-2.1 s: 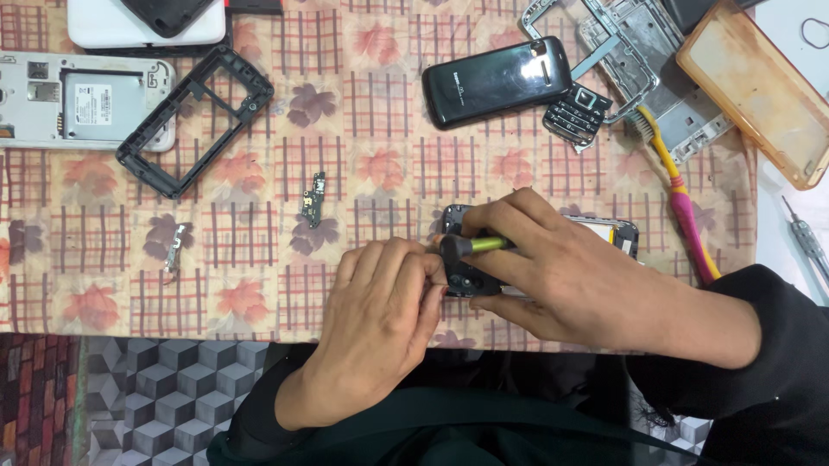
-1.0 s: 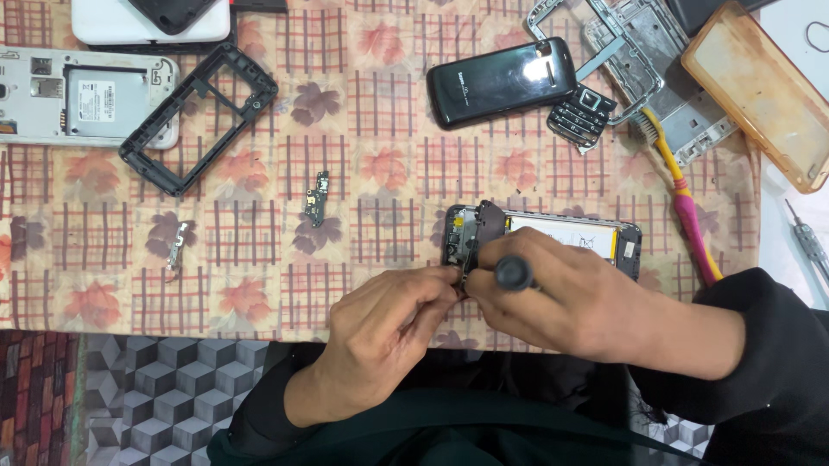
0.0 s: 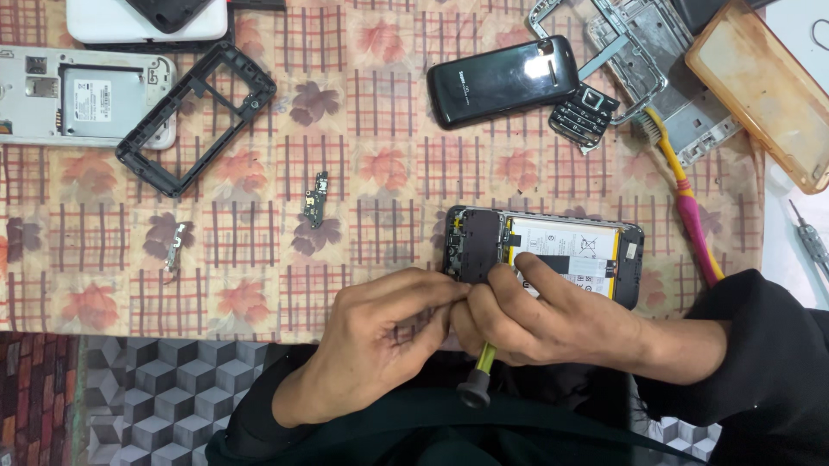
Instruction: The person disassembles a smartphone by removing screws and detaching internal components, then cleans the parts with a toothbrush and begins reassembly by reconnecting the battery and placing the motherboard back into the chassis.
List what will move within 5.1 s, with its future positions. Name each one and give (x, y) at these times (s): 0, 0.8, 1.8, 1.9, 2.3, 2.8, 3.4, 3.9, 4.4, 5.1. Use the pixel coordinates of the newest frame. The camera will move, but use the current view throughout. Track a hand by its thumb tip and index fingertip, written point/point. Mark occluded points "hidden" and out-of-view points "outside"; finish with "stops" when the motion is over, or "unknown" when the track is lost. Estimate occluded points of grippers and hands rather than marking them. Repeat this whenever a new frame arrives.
green and black screwdriver: (490, 347) (552, 312) (562, 265) (580, 240) (545, 215) (548, 219) (536, 253) (535, 253) (538, 250) (548, 232)
black cover plate with camera lens: (478, 246) (475, 253) (461, 271) (479, 273) (469, 255) (465, 267) (441, 275) (440, 277) (444, 282) (412, 310)
smartphone motherboard: (462, 249) (458, 257) (463, 286) (482, 278) (469, 264) (470, 271) (453, 273) (454, 273) (460, 274) (432, 240)
left hand: (447, 311)/(460, 288) (484, 322)/(461, 301) (454, 303)/(439, 278) (440, 287)/(440, 259) (456, 298)/(451, 240) (462, 306)/(464, 246) (483, 307)/(475, 271) (485, 306)/(476, 270) (480, 313)/(481, 280) (440, 275)/(442, 252)
right hand: (472, 302)/(469, 294) (489, 310)/(486, 306) (484, 289)/(485, 261) (493, 280)/(497, 254) (498, 259)/(488, 245) (475, 286)/(477, 220) (489, 305)/(471, 263) (483, 308)/(488, 289) (488, 309)/(500, 293) (491, 264)/(486, 253)

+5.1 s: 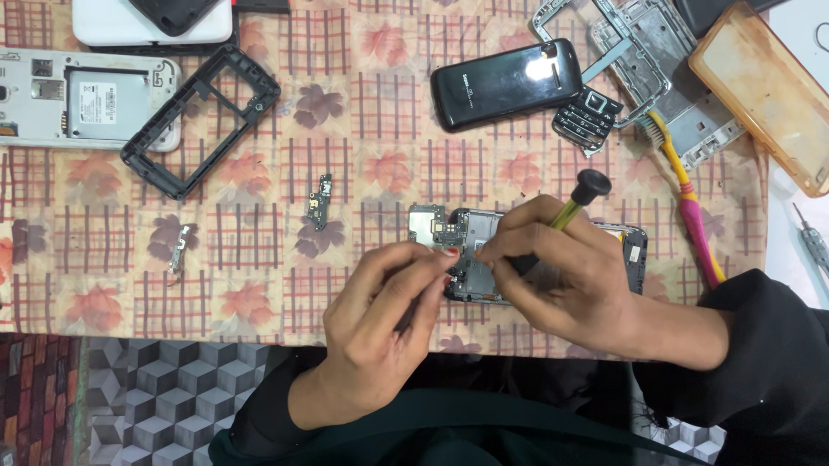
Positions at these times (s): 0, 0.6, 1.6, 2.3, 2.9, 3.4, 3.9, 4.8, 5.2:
green and black screwdriver: (552, 230) (552, 253) (544, 291) (523, 339) (557, 335) (524, 371) (535, 373) (577, 152) (592, 174)
black cover plate with camera lens: (414, 308) (422, 307) (444, 322) (439, 327) (443, 327) (443, 362) (444, 352) (441, 273) (358, 209)
left hand: (443, 273)/(445, 250) (453, 295)/(447, 268) (474, 307)/(459, 293) (474, 307)/(463, 290) (484, 329)/(470, 324) (496, 358)/(471, 327) (484, 351)/(467, 318) (423, 267)/(440, 252) (344, 232)/(349, 206)
right hand: (494, 262)/(489, 251) (478, 277)/(481, 260) (482, 295)/(486, 274) (488, 303)/(486, 290) (502, 299)/(498, 289) (485, 319)/(495, 326) (500, 325)/(506, 334) (578, 180)/(553, 150) (582, 164)/(519, 181)

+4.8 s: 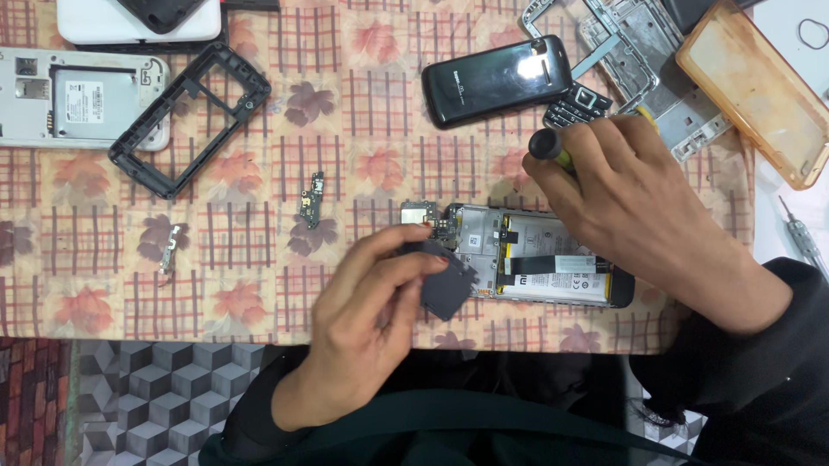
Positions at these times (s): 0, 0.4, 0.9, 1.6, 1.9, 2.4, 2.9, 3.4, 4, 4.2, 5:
green and black screwdriver: (565, 158) (579, 179) (548, 207) (539, 279) (559, 297) (536, 290) (561, 303) (547, 275) (561, 297) stops
black cover plate with camera lens: (434, 278) (350, 217) (342, 206) stops
smartphone motherboard: (425, 230) (425, 230) (425, 230) (412, 235) (415, 238) (413, 236) (414, 238) (410, 257) (487, 301) (488, 299) (473, 306)
left hand: (416, 274)/(433, 258) (337, 239)/(342, 214) (441, 300)/(401, 216) (380, 252)/(375, 211) (397, 256)/(390, 215) (395, 257)/(385, 212) (388, 253)/(386, 213) (401, 278)/(379, 291) (452, 305)/(439, 316) (459, 306)/(459, 293) (482, 338)/(465, 256)
right hand: (566, 185)/(541, 156) (569, 170)/(509, 187) (544, 191)/(548, 162) (511, 299)/(496, 279) (510, 303)/(497, 275) (503, 311)/(485, 276) (523, 323)/(498, 284) (503, 271)/(521, 244) (514, 294)/(493, 278) (510, 289)/(493, 274) (491, 301)/(505, 282)

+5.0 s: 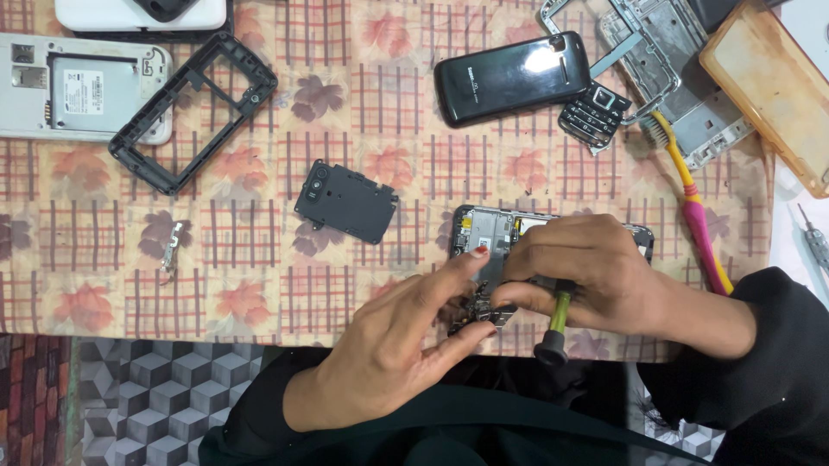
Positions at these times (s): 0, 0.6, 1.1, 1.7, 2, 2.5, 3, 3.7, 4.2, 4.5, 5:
green and black screwdriver: (562, 300) (550, 310) (557, 330) (589, 260) (587, 228) (562, 252) (566, 244) (535, 255) (531, 271) (529, 282) (536, 291)
smartphone motherboard: (482, 308) (478, 333) (476, 330) (489, 270) (491, 248) (478, 250) (484, 250) (485, 255) (484, 256) (482, 257) (484, 265)
left hand: (487, 340)/(473, 256) (473, 310)/(480, 267) (470, 333)/(481, 274) (475, 322)/(467, 246) (472, 308)/(469, 242) (461, 296)/(457, 252) (462, 295)/(467, 261) (465, 305)/(462, 232) (462, 292)/(458, 235) (463, 290)/(452, 249) (473, 312)/(454, 257)
right hand: (497, 302)/(512, 283) (493, 317)/(487, 284) (497, 325)/(483, 297) (525, 248)/(520, 238) (529, 222)/(522, 206) (525, 258)/(500, 190) (543, 253)/(508, 180) (518, 269)/(494, 210) (514, 283)/(488, 225) (508, 304)/(484, 234) (507, 330)/(479, 230)

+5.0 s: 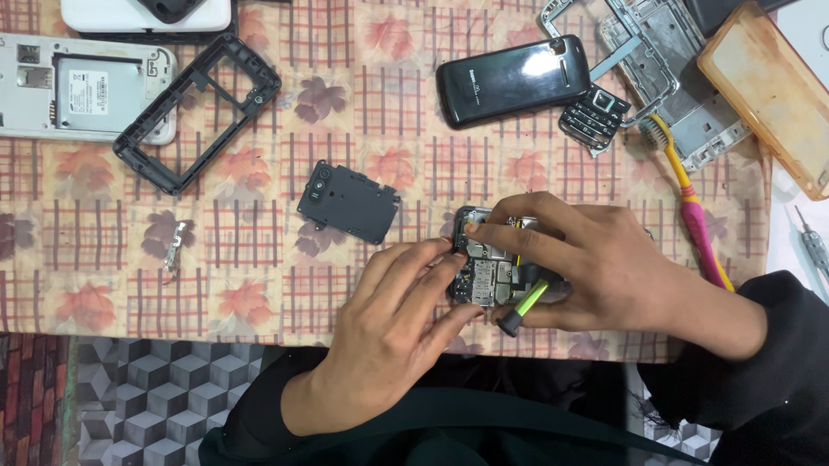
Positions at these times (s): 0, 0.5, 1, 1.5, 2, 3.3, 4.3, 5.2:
green and black screwdriver: (536, 291) (616, 297) (570, 247) (539, 249) (572, 238) (666, 185) (553, 233) (647, 217)
smartphone motherboard: (484, 265) (514, 274) (490, 250) (486, 250) (489, 259) (419, 222) (361, 205) (361, 205)
left hand: (473, 312)/(455, 257) (472, 310)/(466, 241) (465, 295)/(461, 238) (466, 302)/(471, 249) (468, 314)/(467, 238) (414, 255)/(406, 218) (481, 310)/(467, 261) (461, 293)/(445, 261)
right hand: (507, 330)/(480, 230) (541, 262)/(538, 239) (540, 241)/(517, 201) (529, 255)/(501, 202) (539, 242)/(519, 213) (615, 241)/(586, 177) (559, 264)/(538, 196) (609, 240)/(717, 189)

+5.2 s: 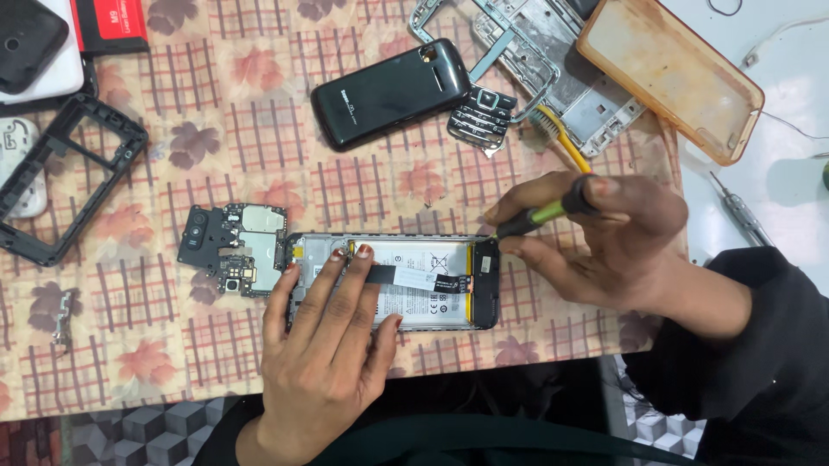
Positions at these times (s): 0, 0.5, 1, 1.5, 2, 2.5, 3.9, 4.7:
green and black screwdriver: (538, 216) (560, 209) (565, 207) (554, 226) (563, 217) (569, 211) (580, 204) (548, 234)
right hand: (518, 242)/(582, 181) (535, 231)/(611, 173) (540, 224)/(621, 167) (550, 260)/(603, 205) (563, 242)/(638, 194) (558, 240)/(653, 164) (570, 225)/(646, 171) (528, 257)/(598, 212)

